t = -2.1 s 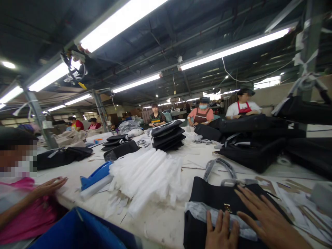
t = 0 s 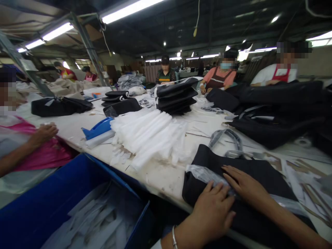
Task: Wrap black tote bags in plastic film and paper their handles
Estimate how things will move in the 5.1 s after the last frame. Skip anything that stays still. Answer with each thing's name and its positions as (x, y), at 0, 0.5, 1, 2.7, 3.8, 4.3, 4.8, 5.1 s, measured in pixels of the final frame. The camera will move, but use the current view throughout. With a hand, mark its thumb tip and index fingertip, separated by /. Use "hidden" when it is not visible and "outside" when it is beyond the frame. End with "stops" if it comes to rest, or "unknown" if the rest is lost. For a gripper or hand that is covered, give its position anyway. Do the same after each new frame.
black tote bag with plastic film band: (244, 199) (244, 199) (244, 199) (299, 177) hidden (280, 159) (254, 170) (255, 183)
white foam padding strip: hidden (199, 126) (235, 97) hidden hidden hidden (290, 172) (294, 175)
right hand: (229, 178)/(222, 173) (205, 130)/(206, 129) (234, 100)/(228, 105) unknown

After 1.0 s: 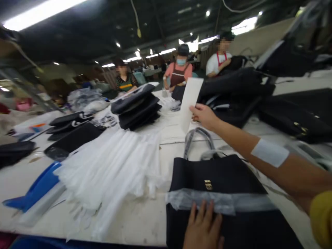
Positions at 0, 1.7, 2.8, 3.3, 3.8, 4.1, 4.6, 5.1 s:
black tote bag with plastic film band: (223, 204) (244, 200) hidden (238, 164) (219, 189) (220, 208) (223, 205) (231, 200)
white foam padding strip: (190, 104) hidden hidden hidden (256, 172) (259, 172) (266, 180) (264, 174)

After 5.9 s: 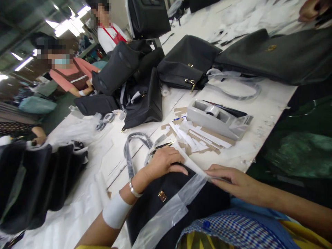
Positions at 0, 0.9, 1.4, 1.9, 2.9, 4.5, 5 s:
black tote bag with plastic film band: (174, 206) (170, 197) (169, 197) (169, 194) (167, 205) (140, 202) (140, 202)
white foam padding strip: (191, 165) (196, 171) (196, 169) (191, 172) (183, 156) hidden hidden
left hand: (188, 176)/(182, 164) (181, 173)/(183, 161) (172, 167)/(178, 157) (174, 174)/(178, 165) (174, 158)/(176, 144) (196, 224)/(185, 197) unknown
right hand: (211, 180)/(200, 179) (214, 183)/(210, 185) (216, 177)/(216, 183) unknown

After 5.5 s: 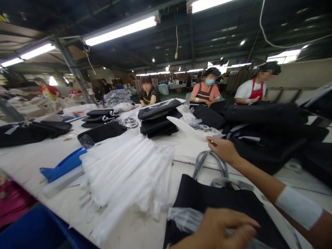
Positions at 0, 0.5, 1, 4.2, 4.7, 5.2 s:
black tote bag with plastic film band: (220, 216) (220, 216) (229, 247) (221, 235) (223, 235) outside
white foam padding strip: (188, 129) outside (149, 177) (185, 232) (178, 231) (175, 229)
right hand: (210, 142)/(206, 138) (195, 186)/(183, 182) (182, 194)/(183, 191) (197, 216)/(192, 214) (184, 210)/(177, 204) (177, 209)/(172, 205)

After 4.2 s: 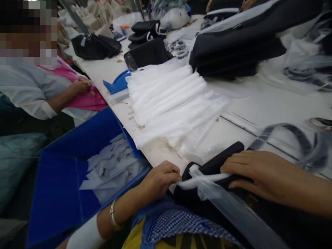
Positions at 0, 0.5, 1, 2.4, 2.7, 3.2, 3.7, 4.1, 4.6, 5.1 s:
black tote bag with plastic film band: (249, 213) (250, 213) (254, 234) outside outside outside (248, 246) (243, 231) (239, 224) (241, 232)
white foam padding strip: (203, 181) (197, 174) (195, 173) (206, 175) hidden hidden hidden hidden hidden hidden
left hand: (176, 177)/(183, 183) (192, 182)/(188, 156) (191, 195)/(189, 169) (193, 192)/(192, 171) (211, 181)/(210, 161) (195, 180)/(199, 165) (301, 196)/(319, 200) (309, 173)/(318, 174) (272, 177)/(259, 163) (264, 181)/(268, 176)
right hand: (230, 186)/(223, 179) (212, 169)/(206, 159) (205, 164)/(200, 156) outside/(303, 216) outside outside outside outside (290, 176)/(294, 184) (277, 176)/(264, 169)

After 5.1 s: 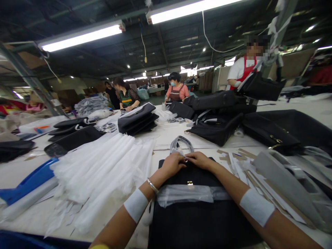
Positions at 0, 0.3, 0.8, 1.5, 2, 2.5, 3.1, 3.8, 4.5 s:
black tote bag with plastic film band: (197, 206) (197, 206) (194, 207) (194, 204) (198, 204) (201, 209) stops
left hand: (185, 166)/(185, 162) (185, 165)/(185, 162) (189, 174)/(184, 172) (188, 148)/(184, 148) unknown
right hand: (185, 159)/(183, 161) (184, 156)/(189, 166) (185, 157)/(183, 157) (189, 152)/(186, 152) (195, 146)/(192, 147) (188, 170)/(188, 172) (192, 186)/(187, 187) (194, 188)/(191, 189) (195, 199)/(198, 205)

